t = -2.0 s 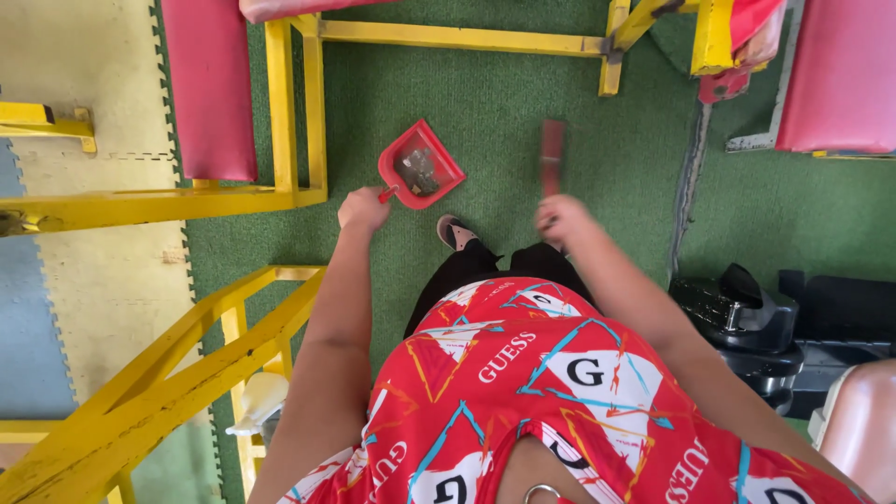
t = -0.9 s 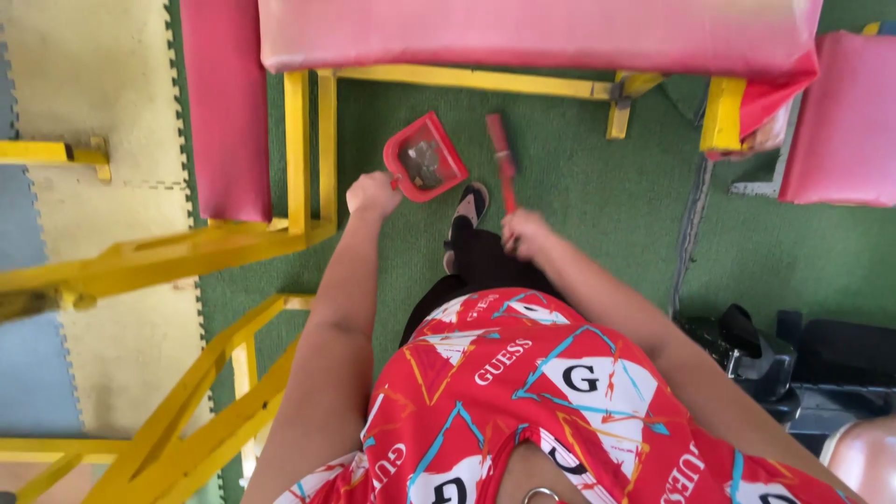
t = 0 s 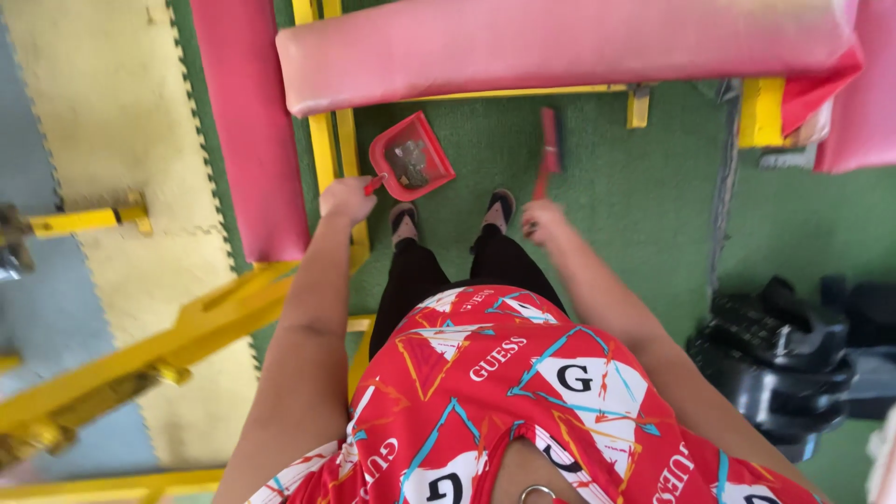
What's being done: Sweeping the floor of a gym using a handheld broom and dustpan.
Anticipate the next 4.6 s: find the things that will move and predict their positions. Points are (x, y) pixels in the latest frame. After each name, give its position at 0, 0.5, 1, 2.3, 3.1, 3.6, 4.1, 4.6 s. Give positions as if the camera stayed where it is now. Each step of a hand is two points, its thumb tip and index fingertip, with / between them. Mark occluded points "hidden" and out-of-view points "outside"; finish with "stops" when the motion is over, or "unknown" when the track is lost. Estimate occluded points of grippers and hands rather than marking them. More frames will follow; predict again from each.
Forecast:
red long-handled dustpan: (410, 160) (407, 159) (412, 174) (558, 221) (573, 198) (550, 156) (550, 168) (545, 192)
small red broom: (545, 171) (488, 202) (596, 278) (624, 334) (682, 359) (574, 220) (593, 298) (542, 280)
left hand: (372, 198)/(372, 179) (350, 189)/(342, 190) (348, 185)/(354, 180) (505, 218)/(498, 208) (510, 180)/(508, 172) (504, 138)/(499, 132) (504, 126)/(508, 121) (508, 156)/(508, 151)
right hand: (526, 209)/(531, 211) (527, 279)/(523, 263) (575, 289)/(577, 295) (599, 340)/(600, 344) (658, 374)/(656, 387) (534, 247)/(524, 255) (553, 345)/(555, 346) (502, 291)/(497, 293)

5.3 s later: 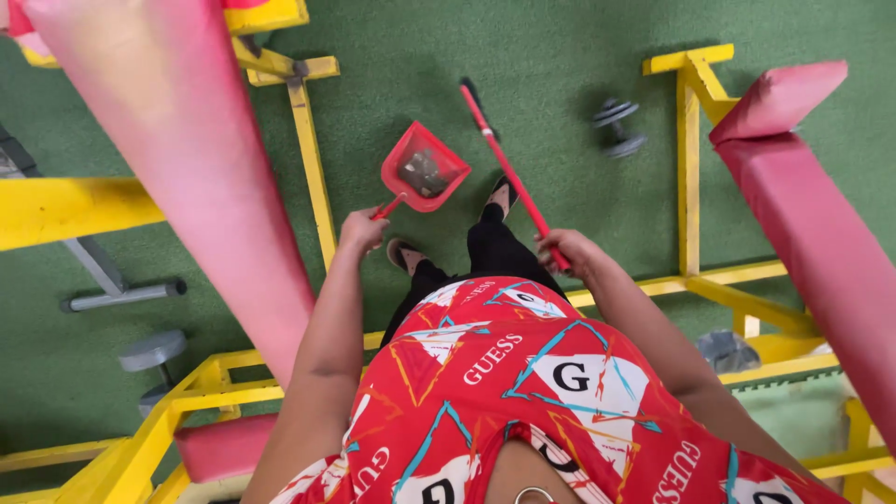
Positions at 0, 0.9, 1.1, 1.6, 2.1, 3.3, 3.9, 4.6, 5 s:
red long-handled dustpan: (423, 169) (510, 92) (508, 96) (516, 4) outside outside outside outside outside
small red broom: (511, 175) (592, 77) (564, 123) (614, 11) outside outside outside outside outside
left hand: (386, 222)/(381, 206) (493, 150)/(482, 144) (498, 140)/(488, 135) (480, 79)/(469, 71) outside outside outside outside outside
right hand: (541, 240)/(537, 237) (587, 135)/(591, 129) (592, 160)/(583, 154) (633, 98)/(626, 93) outside outside outside outside outside

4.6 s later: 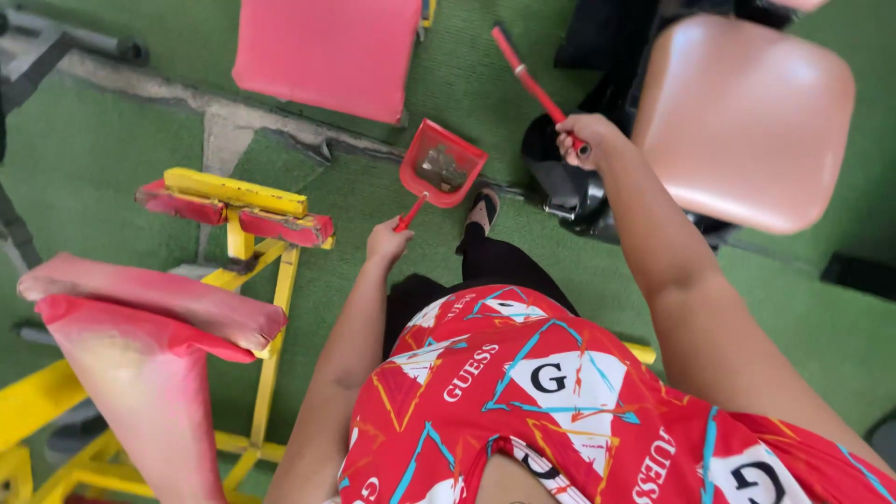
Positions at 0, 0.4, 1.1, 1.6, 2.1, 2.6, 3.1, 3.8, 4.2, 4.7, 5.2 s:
red long-handled dustpan: (442, 167) (446, 142) (437, 139) (439, 137) (454, 138) (487, 53) outside outside outside outside outside
small red broom: (540, 95) (503, 113) (515, 21) (527, 103) (521, 106) (553, 66) outside outside outside outside outside
left hand: (411, 233)/(403, 218) (437, 203)/(429, 192) (440, 200)/(431, 194) (440, 194)/(431, 185) (449, 184)/(444, 175) (463, 132)/(460, 123) (468, 28)/(470, 24) outside outside outside outside
right hand: (555, 126)/(563, 130) (517, 171)/(519, 165) (522, 82)/(522, 73) (591, 134)/(574, 118) (535, 160)/(535, 150) (579, 137)/(579, 105) (574, 31)/(579, 7) outside outside outside outside

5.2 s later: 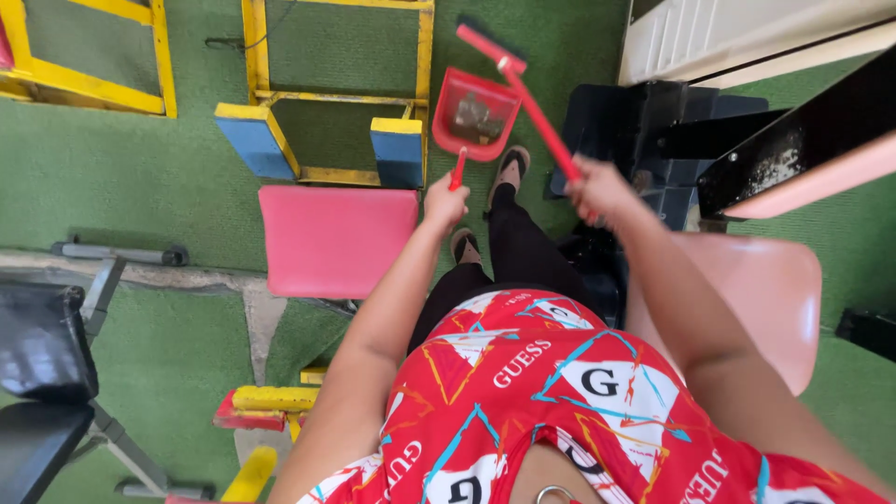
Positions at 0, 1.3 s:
red long-handled dustpan: (475, 118) (492, 61)
small red broom: (539, 118) outside
left hand: (465, 187)/(464, 175) (485, 112)/(480, 106)
right hand: (569, 189)/(568, 157) (604, 61)/(608, 55)

